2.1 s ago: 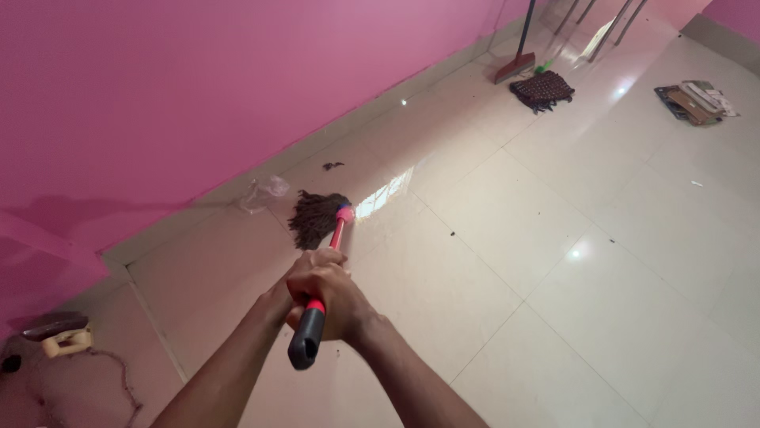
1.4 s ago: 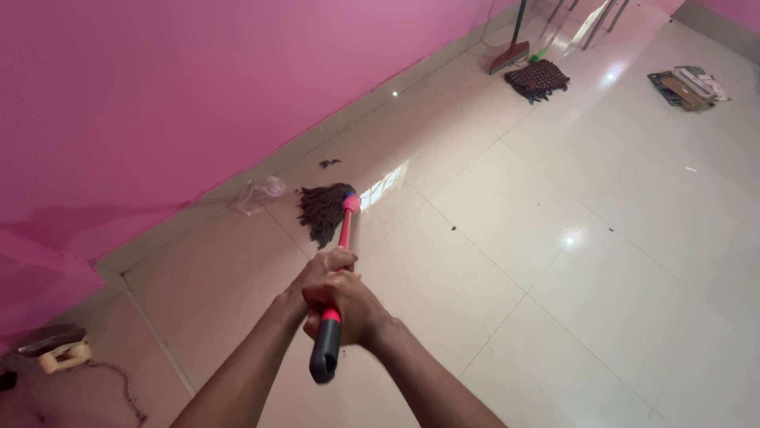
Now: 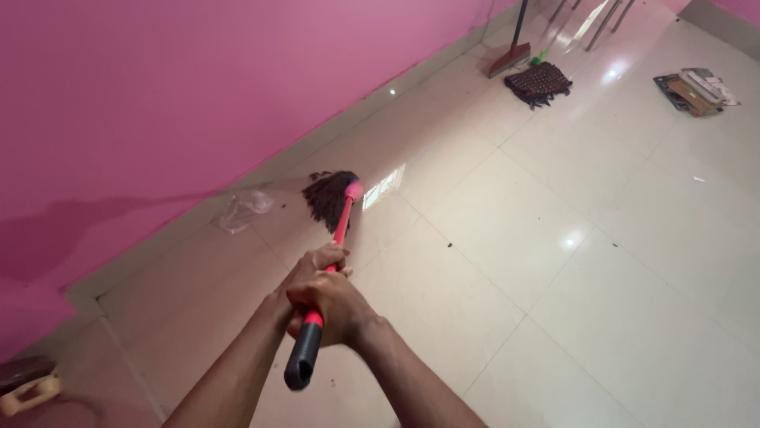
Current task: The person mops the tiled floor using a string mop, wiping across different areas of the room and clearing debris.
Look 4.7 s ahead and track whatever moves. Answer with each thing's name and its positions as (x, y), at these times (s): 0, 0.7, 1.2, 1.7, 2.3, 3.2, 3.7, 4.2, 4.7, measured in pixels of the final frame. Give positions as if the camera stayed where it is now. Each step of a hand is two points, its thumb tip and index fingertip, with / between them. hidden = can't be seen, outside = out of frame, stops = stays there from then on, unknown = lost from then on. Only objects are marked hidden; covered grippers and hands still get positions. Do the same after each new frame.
string mop with red handle: (344, 219) (365, 208) (376, 204) (381, 175) (383, 192) (384, 172) (398, 184) (416, 173) (432, 140)
left hand: (352, 271)/(335, 273) (372, 255)/(369, 249) (379, 260)/(378, 254) (384, 219)/(378, 217) (389, 239)/(389, 241) (391, 220)/(378, 219) (401, 238)/(400, 232) (411, 223)/(406, 219) (421, 180)/(419, 183)
right hand: (302, 324)/(312, 316) (330, 300)/(340, 291) (353, 297)/(365, 291) (361, 244)/(369, 237) (368, 282)/(377, 274) (357, 247)/(366, 241) (370, 263)/(380, 258) (386, 246)/(392, 238) (398, 190)/(411, 192)

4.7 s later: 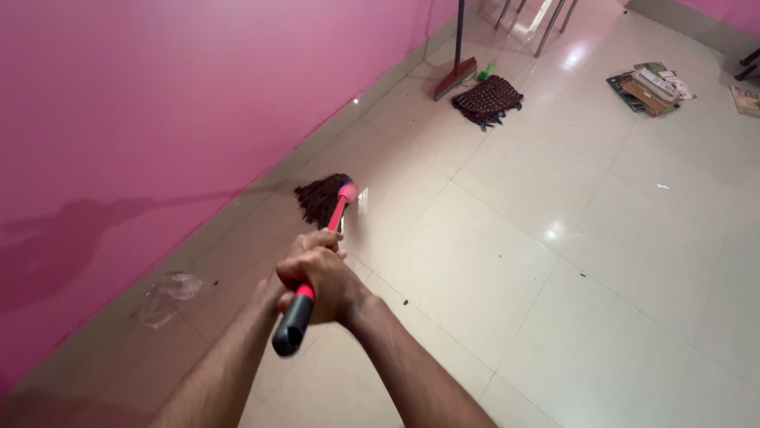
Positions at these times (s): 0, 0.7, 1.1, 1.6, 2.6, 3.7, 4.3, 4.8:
string mop with red handle: (337, 215) (349, 201) (362, 208) (364, 176) (379, 134) (459, 135) (478, 127) (472, 121)
left hand: (337, 255)/(337, 257) (348, 248)/(352, 242) (363, 248)/(365, 255) (365, 223)/(362, 220) (373, 184)/(372, 183) (458, 189)/(455, 186) (469, 170)/(465, 173) (448, 150)/(444, 157)
right hand: (288, 300)/(306, 296) (317, 294)/(327, 289) (334, 306)/(340, 301) (332, 256)/(342, 250) (346, 198)/(357, 196) (486, 178)/(491, 178) (531, 146)/(536, 150) (521, 137)/(525, 137)

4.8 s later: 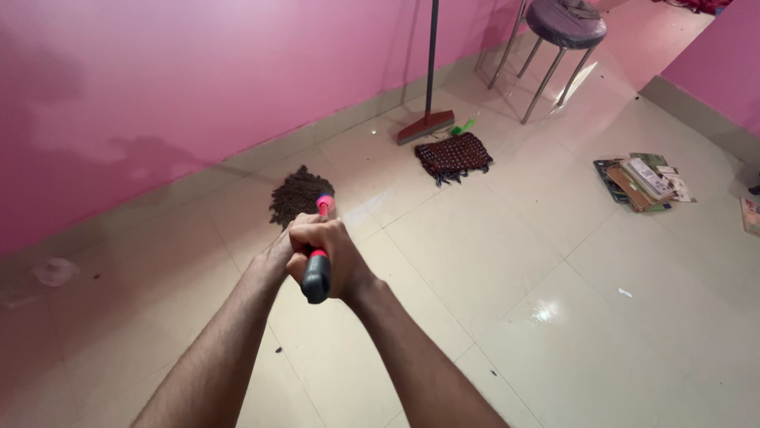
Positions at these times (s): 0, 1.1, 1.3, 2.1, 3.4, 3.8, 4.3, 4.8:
string mop with red handle: (324, 210) (342, 237) (335, 222) (361, 235) (413, 300) (475, 382) (469, 349) (502, 359)
left hand: (331, 226)/(329, 232) (350, 275)/(350, 282) (343, 252)/(344, 260) (370, 264)/(370, 272) (418, 320)/(414, 319) (475, 406)/(470, 397) (469, 366)/(465, 381) (497, 377)/(493, 377)
right hand: (297, 259)/(313, 258) (345, 315)/(361, 313) (320, 292)/(335, 282) (376, 305)/(389, 301) (455, 380)/(470, 375) outside outside outside

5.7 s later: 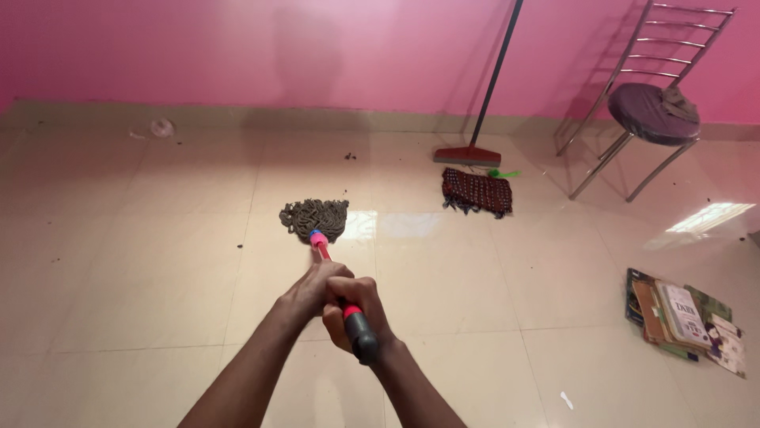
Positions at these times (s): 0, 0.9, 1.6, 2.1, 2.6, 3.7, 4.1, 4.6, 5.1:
string mop with red handle: (323, 252) (322, 373) outside outside outside outside outside outside outside
left hand: (345, 287)/(343, 296) (339, 402)/(334, 409) outside outside outside outside outside outside outside
right hand: (329, 306)/(344, 314) outside outside outside outside unknown

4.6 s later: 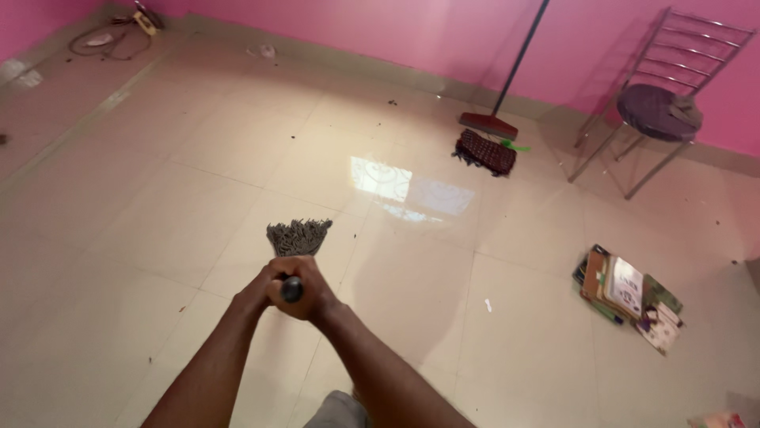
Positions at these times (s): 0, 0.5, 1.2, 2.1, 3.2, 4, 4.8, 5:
string mop with red handle: (294, 254) (295, 240) (327, 203) (345, 181) (377, 160) (417, 124) (377, 117) (369, 112)
left hand: (303, 281)/(305, 276) (331, 254)/(334, 253) (345, 232)/(342, 224) (356, 208)/(350, 213) (367, 184)/(365, 188) (429, 151)/(424, 152) (401, 136)/(398, 145) (395, 124)/(389, 133)
right hand: (278, 284)/(288, 286) (320, 247)/(326, 248) (342, 213)/(342, 214) (366, 184)/(375, 184) (408, 160)/(409, 149) (460, 115)/(460, 111) (425, 106)/(427, 107) (411, 99)/(413, 100)

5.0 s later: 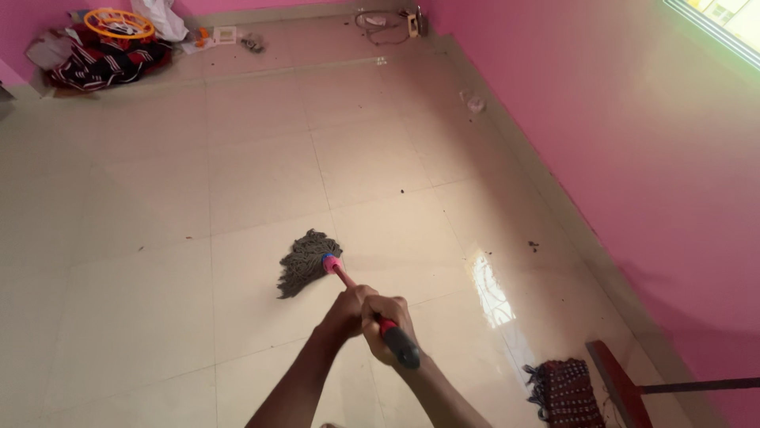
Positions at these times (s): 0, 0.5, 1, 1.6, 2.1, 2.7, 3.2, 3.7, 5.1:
string mop with red handle: (343, 277) (366, 271) (394, 243) (396, 241) (398, 235) (392, 230) (389, 225) (348, 202) (232, 162)
left hand: (384, 311)/(373, 311) (406, 303)/(396, 303) (426, 267)/(422, 265) (425, 258)/(420, 256) (429, 260)/(422, 255) (419, 251)/(417, 250) (422, 247)/(424, 248) (387, 223)/(387, 224) (280, 186)/(275, 185)
right hand: (371, 321)/(374, 323) (402, 308)/(410, 313) (458, 258)/(459, 264) (465, 235)/(471, 245) (457, 236)/(459, 245) (464, 224)/(467, 233) (463, 217)/(467, 226) (414, 193)/(419, 199) (277, 133)/(280, 150)

